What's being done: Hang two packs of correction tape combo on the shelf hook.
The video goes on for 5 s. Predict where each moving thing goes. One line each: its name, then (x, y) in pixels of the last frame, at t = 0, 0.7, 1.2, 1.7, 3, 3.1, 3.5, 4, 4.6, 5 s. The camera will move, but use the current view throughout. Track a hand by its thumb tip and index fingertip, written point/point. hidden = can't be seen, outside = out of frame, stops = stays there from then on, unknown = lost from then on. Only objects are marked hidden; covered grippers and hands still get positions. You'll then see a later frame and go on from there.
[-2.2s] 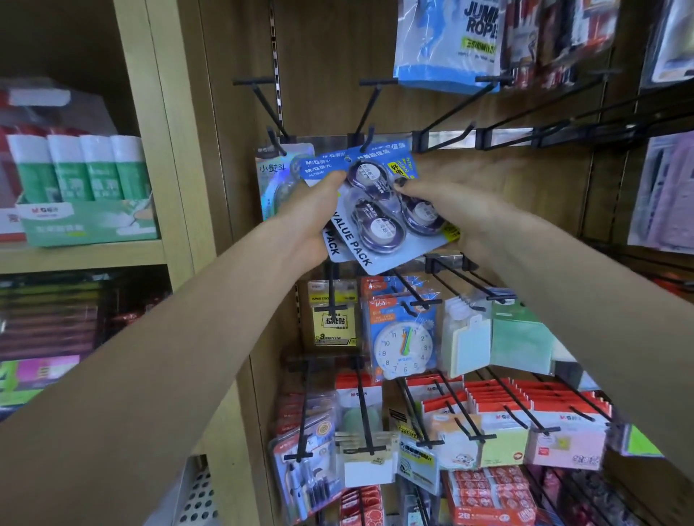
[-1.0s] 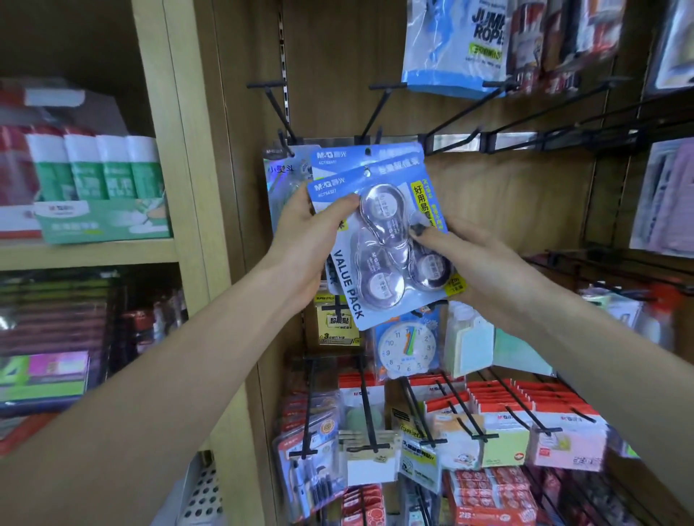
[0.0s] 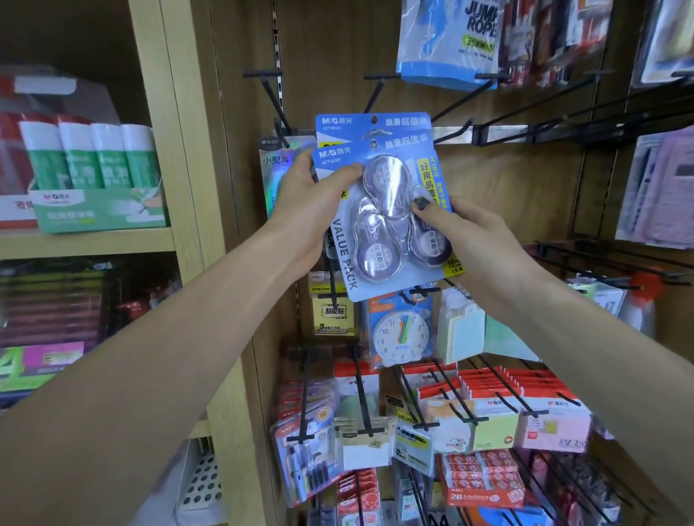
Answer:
blue correction tape value pack: (387, 215) (376, 203) (376, 205) (379, 204) (377, 191) (376, 188) (371, 192) (365, 191) (366, 200) hidden
left hand: (358, 173)/(346, 159) (356, 204)/(334, 186) (362, 211)/(344, 188) (360, 224)/(333, 192) (359, 200)/(332, 170) (358, 202)/(331, 168) (352, 198)/(330, 178) (351, 199)/(336, 172) (295, 289)/(299, 273) outside
right hand: (417, 204)/(410, 206) (383, 191)/(389, 202) (388, 192)/(388, 207) (404, 212)/(402, 206) (402, 196)/(400, 189) (399, 195)/(398, 188) (385, 194)/(385, 194) (379, 191)/(387, 205) (359, 256)/(363, 239) outside

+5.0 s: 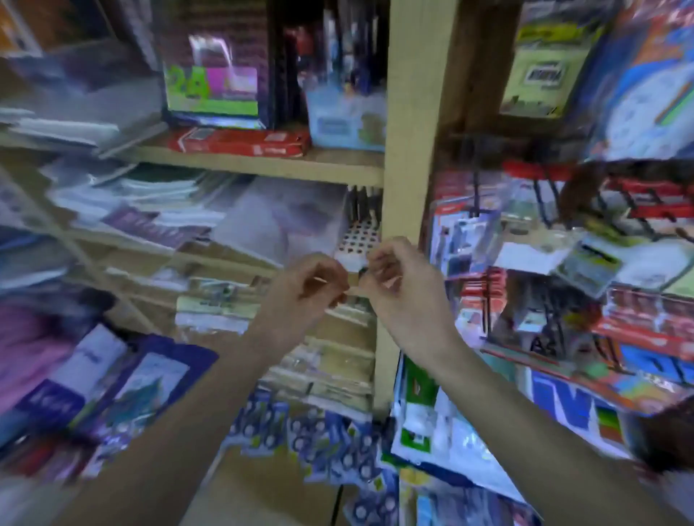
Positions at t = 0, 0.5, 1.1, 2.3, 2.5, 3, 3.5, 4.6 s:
blue correction tape value pack: (260, 423) (260, 423) (251, 421) (291, 443) (277, 444) (268, 450) (279, 421) (693, 75)
left hand: (334, 289)/(340, 291) (228, 422)/(223, 414) (244, 431)/(218, 428) (254, 430)/(248, 436) (259, 423)/(249, 434) (260, 449)/(252, 425) (263, 429)/(261, 403) outside
right hand: (362, 275)/(365, 264) (274, 428)/(283, 429) (297, 436)/(306, 457) (280, 445)/(280, 440) (272, 443)/(280, 441) (268, 443)/(268, 444) (276, 408)/(285, 401) outside

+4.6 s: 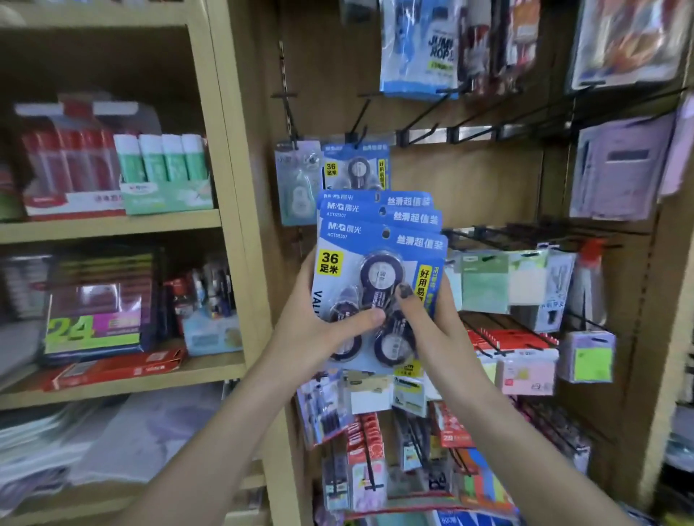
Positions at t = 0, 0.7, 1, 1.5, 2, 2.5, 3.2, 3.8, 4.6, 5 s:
blue correction tape value pack: (376, 293) (382, 209) (381, 205) (378, 204) (374, 195) (372, 198) (374, 190) (371, 184) (367, 186) (373, 190)
left hand: (374, 319)/(344, 251) (386, 222)/(356, 180) (386, 217)/(357, 175) (383, 215)/(356, 183) (387, 191)/(345, 177) (388, 192)/(347, 182) (378, 205)/(339, 154) (378, 191)/(345, 152) (379, 174)/(333, 168) (378, 190)/(356, 181)
right hand: (402, 287)/(407, 251) (399, 191)/(395, 184) (400, 189)/(395, 182) (394, 184)/(388, 181) (381, 176)/(382, 189) (379, 178)/(378, 190) (392, 175)/(387, 174) (387, 164)/(381, 172) (376, 165)/(377, 175) (385, 170)/(382, 173)

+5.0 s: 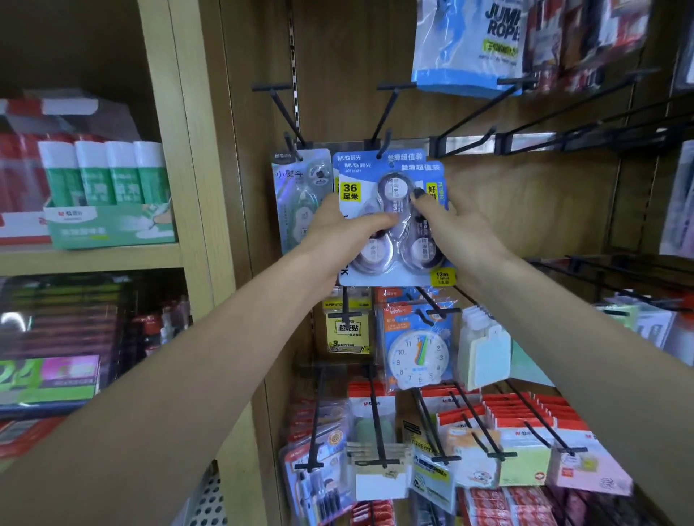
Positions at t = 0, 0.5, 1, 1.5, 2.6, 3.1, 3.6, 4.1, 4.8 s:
blue correction tape value pack: (395, 222) (391, 209) (390, 202) (385, 204) (380, 207) stops
left hand: (402, 220)/(374, 205) (387, 219)/(366, 191) (389, 202)/(365, 185) (374, 228)/(358, 182) (324, 287)/(328, 256) outside outside outside outside
right hand: (414, 193)/(408, 196) (411, 202)/(416, 166) (408, 190)/(416, 167) (399, 194)/(409, 180) (386, 258)/(405, 218) outside outside outside outside

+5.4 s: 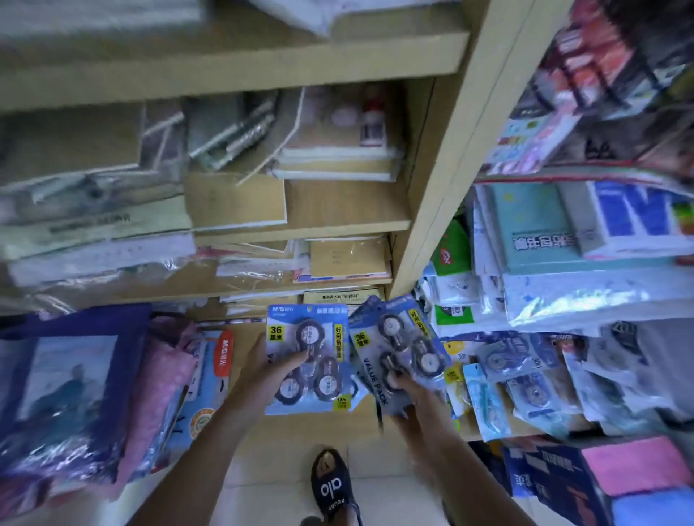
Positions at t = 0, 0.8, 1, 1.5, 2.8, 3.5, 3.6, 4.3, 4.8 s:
blue correction tape value pack: (308, 358) (612, 235) outside hidden hidden hidden hidden hidden hidden
blue correction tape value pack: (398, 349) outside outside hidden hidden hidden hidden hidden hidden
left hand: (310, 352)/(294, 328) outside/(545, 164) outside unknown
right hand: (389, 379)/(391, 372) outside/(690, 331) outside unknown

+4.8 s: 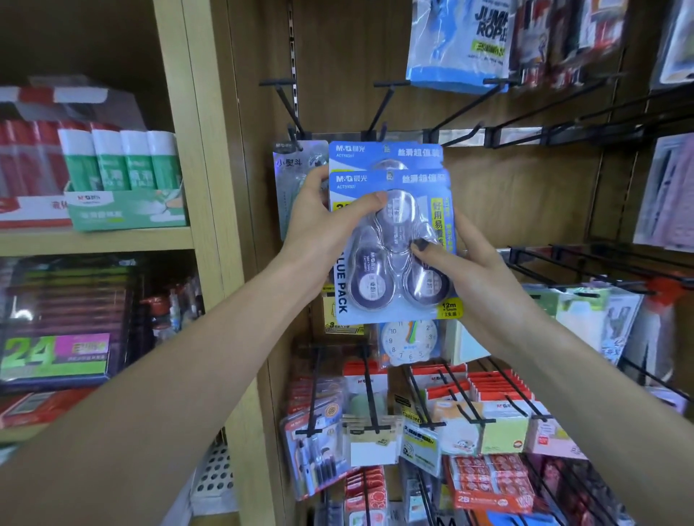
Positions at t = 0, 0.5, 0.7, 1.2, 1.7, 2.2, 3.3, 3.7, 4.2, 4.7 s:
blue correction tape value pack: (394, 245) (392, 224) (391, 218) (391, 209) (391, 208) (392, 207) (378, 193) (377, 195) (381, 209) hidden
left hand: (382, 204)/(353, 177) (380, 181)/(355, 154) (380, 176)/(356, 153) (385, 192)/(354, 165) (390, 210)/(362, 198) (375, 226)/(346, 202) (367, 204)/(350, 166) (364, 213)/(346, 173) (318, 327)/(316, 316) outside
right hand: (417, 245)/(415, 201) (414, 223)/(414, 180) (413, 216)/(412, 175) (406, 206)/(407, 182) (405, 206)/(408, 184) (410, 211)/(415, 175) (394, 194)/(396, 173) (393, 209)/(405, 197) (382, 342)/(389, 322) outside

